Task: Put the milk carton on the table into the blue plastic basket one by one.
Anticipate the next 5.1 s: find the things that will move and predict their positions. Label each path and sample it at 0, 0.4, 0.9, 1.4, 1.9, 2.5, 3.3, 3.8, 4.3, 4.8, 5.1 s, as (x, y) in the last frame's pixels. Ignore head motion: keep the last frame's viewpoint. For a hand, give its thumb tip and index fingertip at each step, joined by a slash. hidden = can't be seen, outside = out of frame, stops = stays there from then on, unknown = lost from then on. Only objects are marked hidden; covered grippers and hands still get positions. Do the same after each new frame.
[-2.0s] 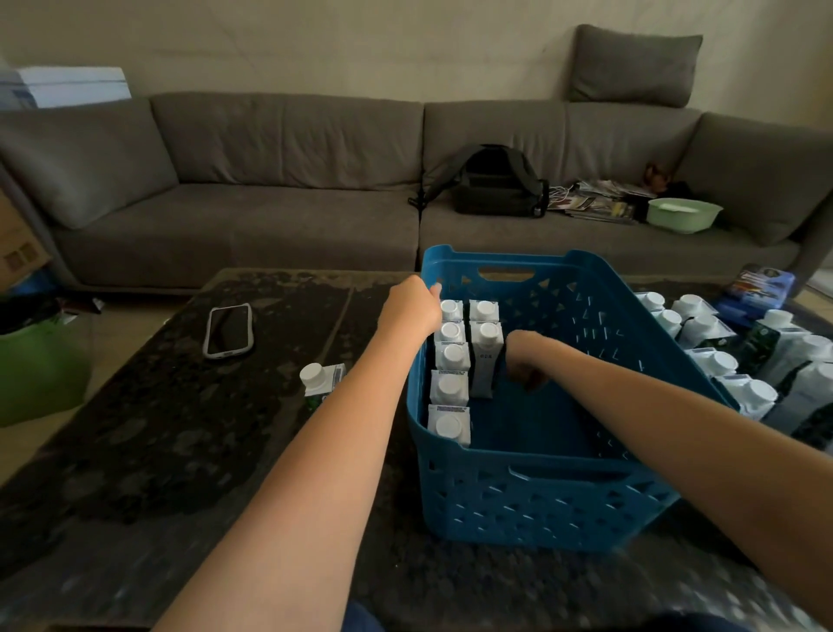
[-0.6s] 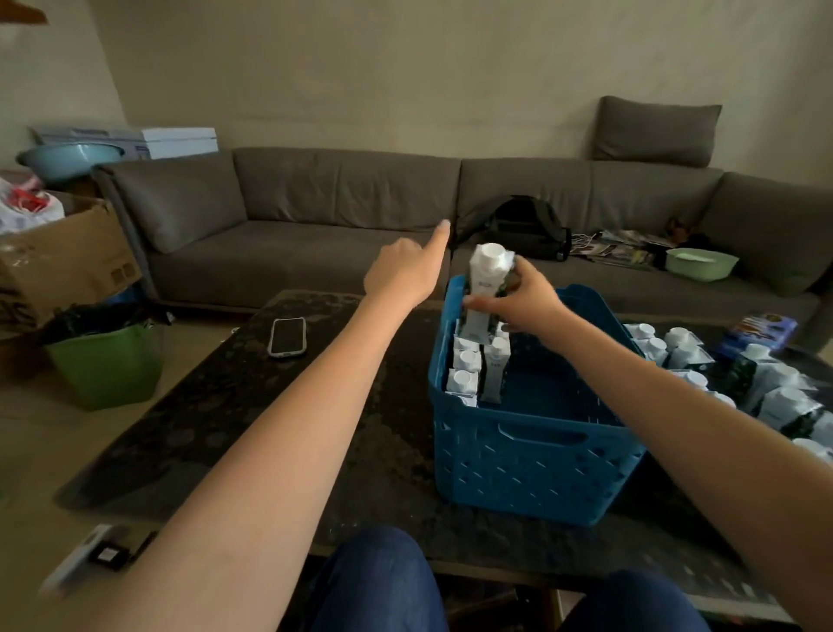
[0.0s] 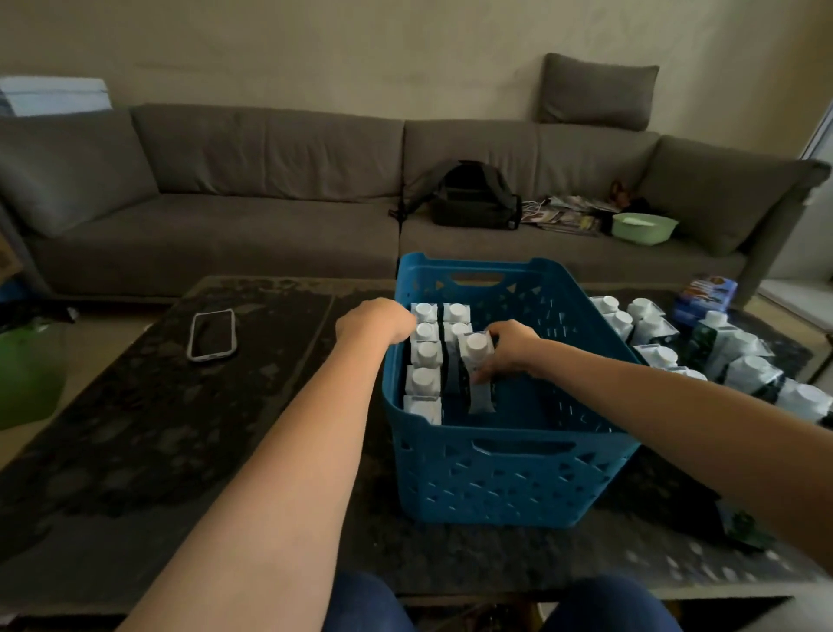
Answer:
white and green milk carton: (479, 371) (470, 379) (462, 378) (463, 362) stops
white and green milk carton: (689, 377) (689, 377) (689, 377) (689, 377) (689, 377) (677, 409) (624, 278) (507, 381) (468, 393) stops
left hand: (410, 319)/(386, 320) (400, 313)/(387, 324) (400, 312)/(385, 322) (408, 310)/(394, 303) (548, 314)/(535, 310) (647, 356)/(665, 345) (651, 303)/(624, 231) (432, 337)/(403, 283) (404, 324)/(410, 271) (407, 327)/(404, 294) (408, 327)/(405, 295)
right hand: (468, 377)/(483, 344) (462, 386)/(476, 367) (450, 386)/(473, 364) (535, 316)/(524, 310) (684, 414)/(694, 364) (662, 398)/(693, 381) (604, 253)/(624, 212) (486, 383)/(501, 342) (464, 385)/(477, 358) (456, 399)/(475, 366) (450, 400)/(472, 365)

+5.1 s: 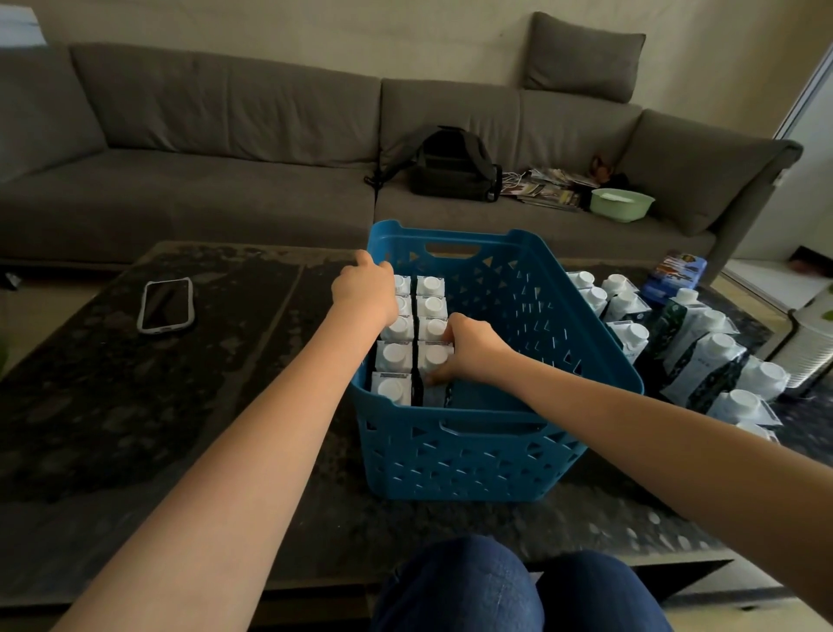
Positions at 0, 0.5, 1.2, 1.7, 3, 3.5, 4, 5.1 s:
white and green milk carton: (627, 343) (627, 343) (627, 343) (617, 362) (458, 388) (443, 397) stops
left hand: (377, 301)/(375, 266) (378, 300)/(375, 266) (584, 253)/(583, 248) (583, 312)/(606, 294) (424, 363)/(431, 345) (383, 307)/(372, 268) (378, 307)/(365, 270) (664, 334)/(692, 315)
right hand: (420, 377)/(444, 341) (428, 388)/(462, 330) (648, 331)/(647, 301) (617, 356)/(615, 326) (461, 394)/(468, 359) (451, 408)/(454, 377) (440, 416)/(448, 371) (746, 429)/(754, 390)

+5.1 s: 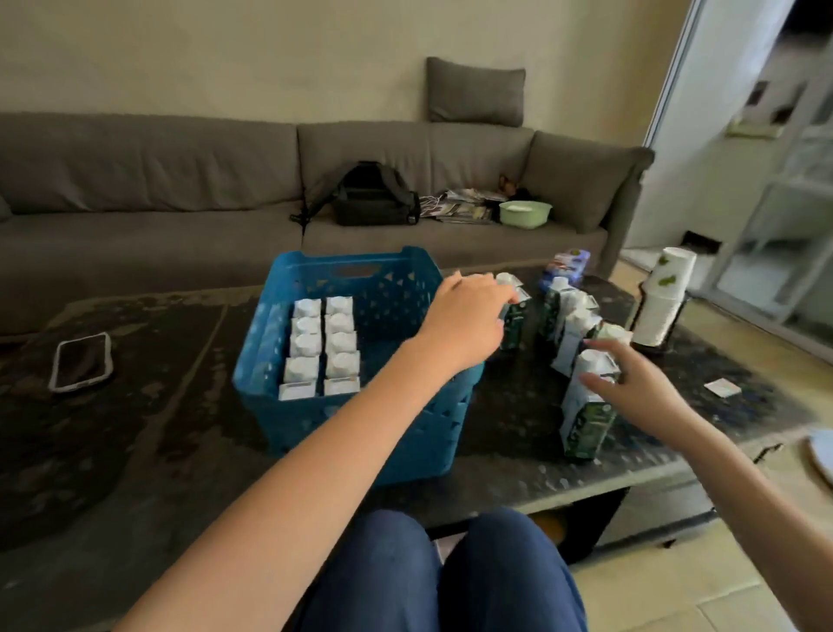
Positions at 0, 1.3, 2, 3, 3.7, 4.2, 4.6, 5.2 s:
white and green milk carton: (590, 378) (602, 351) (573, 196) (369, 309) (364, 316) (378, 321) (375, 322) (366, 318)
white and green milk carton: (588, 420) (568, 400) (523, 239) (305, 256) (302, 265) (303, 264) (316, 263) (318, 263)
left hand: (495, 310)/(515, 292) (568, 367)/(569, 369) (516, 183)/(536, 204) (330, 240)/(301, 221) (324, 248)/(294, 230) (327, 246)/(299, 231) (339, 256)/(317, 231) (338, 257)/(319, 228)
right hand: (578, 375)/(583, 344) (569, 354)/(594, 331) (579, 180)/(559, 189) (365, 312)/(371, 286) (362, 315)/(375, 299) (379, 302)/(380, 290) (368, 322)/(380, 304) (367, 319)/(375, 301)

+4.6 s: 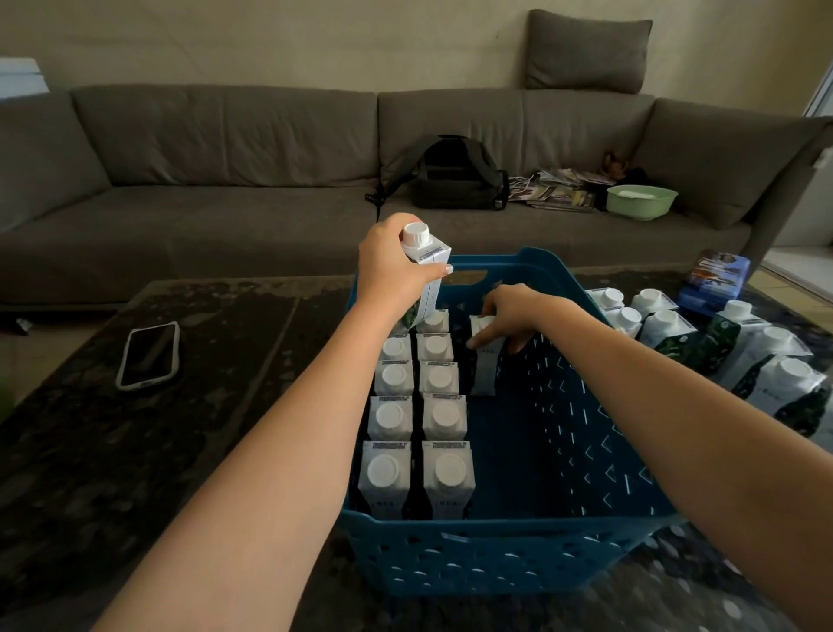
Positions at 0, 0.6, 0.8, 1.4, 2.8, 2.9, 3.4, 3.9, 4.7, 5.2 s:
white and green milk carton: (485, 353) (471, 344) (468, 344) (470, 328) stops
white and green milk carton: (422, 274) (423, 274) (423, 273) (444, 266) (499, 356) (504, 358) (474, 372) (476, 370) (475, 357) (475, 357)
white and green milk carton: (625, 322) (625, 322) (625, 322) hidden hidden hidden hidden hidden (628, 336) (648, 327)
left hand: (448, 263)/(422, 227) (448, 265)/(424, 223) (448, 263)/(424, 224) (472, 241)/(438, 212) (473, 267)/(474, 279) (453, 288)/(455, 290) (437, 344)/(443, 331) (425, 344)/(443, 330) (362, 318)/(354, 254) (360, 319)/(357, 253)
right hand: (472, 349)/(485, 323) (469, 341)/(477, 316) (465, 343)/(471, 318) (435, 289)/(440, 243) (483, 352)/(490, 299) (490, 358)/(498, 311) (474, 363)/(486, 335) (471, 370)/(496, 318) (593, 343)/(608, 306) (621, 315)/(658, 292)

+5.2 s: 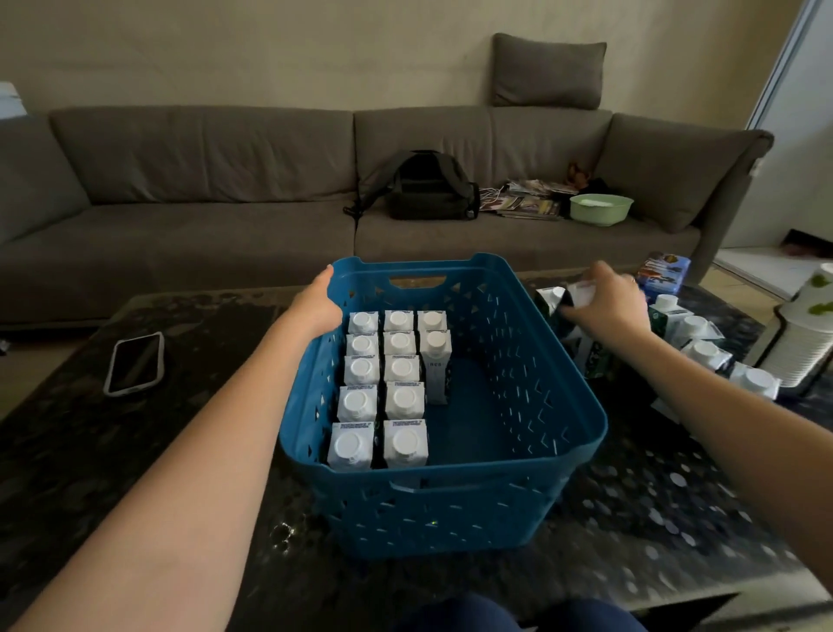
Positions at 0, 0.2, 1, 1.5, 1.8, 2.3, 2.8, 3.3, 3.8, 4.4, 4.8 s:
white and green milk carton: (577, 317) (557, 253) (450, 391) (442, 388) (443, 386) (444, 389) (444, 391) (441, 376) stops
white and green milk carton: (602, 331) (602, 331) (602, 331) (602, 331) (602, 331) (602, 331) (602, 331) (602, 331) (607, 344) (630, 318) (599, 262)
left hand: (331, 320)/(327, 261) (331, 331)/(326, 267) (318, 346)/(320, 287) (319, 345)/(334, 306) (319, 347)/(335, 309) (321, 345)/(336, 308) (322, 344)/(334, 317) (498, 270)/(515, 264) (605, 317)/(623, 308) (626, 317)/(628, 290) (623, 236)/(599, 198)
right hand: (557, 309)/(587, 288) (542, 243)/(573, 210) (421, 374)/(453, 365) (430, 385)/(446, 352) (437, 380)/(443, 353) (431, 376)/(436, 356) (429, 377)/(440, 352) (647, 312)/(624, 301) (641, 340)/(635, 308) (623, 332)/(651, 292) (578, 279)/(626, 200)

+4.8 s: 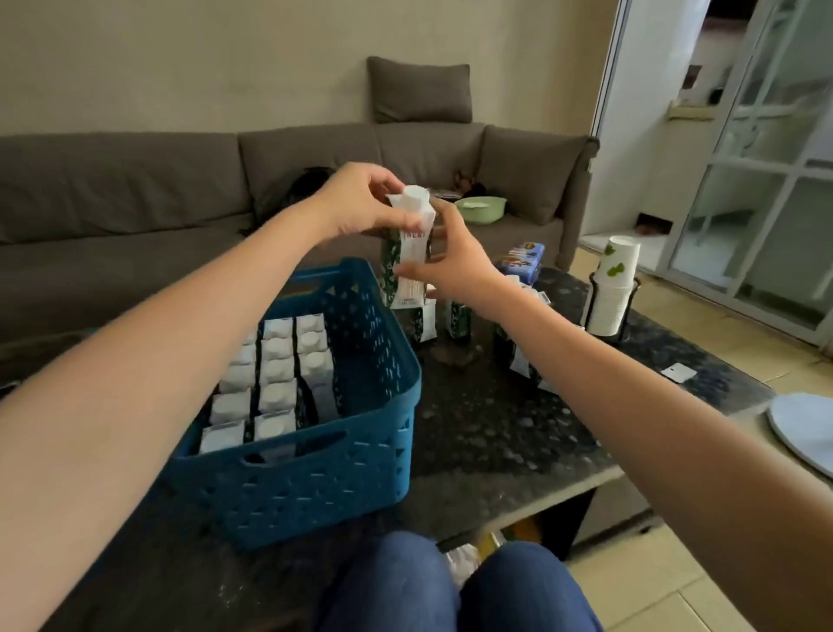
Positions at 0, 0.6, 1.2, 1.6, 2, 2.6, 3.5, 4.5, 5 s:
white and green milk carton: (409, 250) (337, 389) (320, 400) (318, 401) (323, 403) (321, 393) stops
white and green milk carton: (556, 347) (556, 347) (556, 347) (556, 347) (556, 347) (556, 347) (560, 355) (428, 291) (322, 358)
left hand: (422, 228)/(407, 199) (236, 329)/(224, 298) (214, 344)/(214, 319) (210, 348)/(205, 325) (208, 346)/(208, 331) (246, 331)/(251, 321) (511, 312)/(535, 302) (426, 310)/(450, 254) (318, 360)/(312, 322)
right hand: (392, 266)/(425, 200) (331, 403)/(335, 358) (315, 411)/(324, 367) (313, 409)/(323, 368) (322, 413)/(328, 369) (433, 281)/(433, 266) (542, 351)/(578, 318) (412, 291)/(444, 236) (299, 357)/(311, 300)

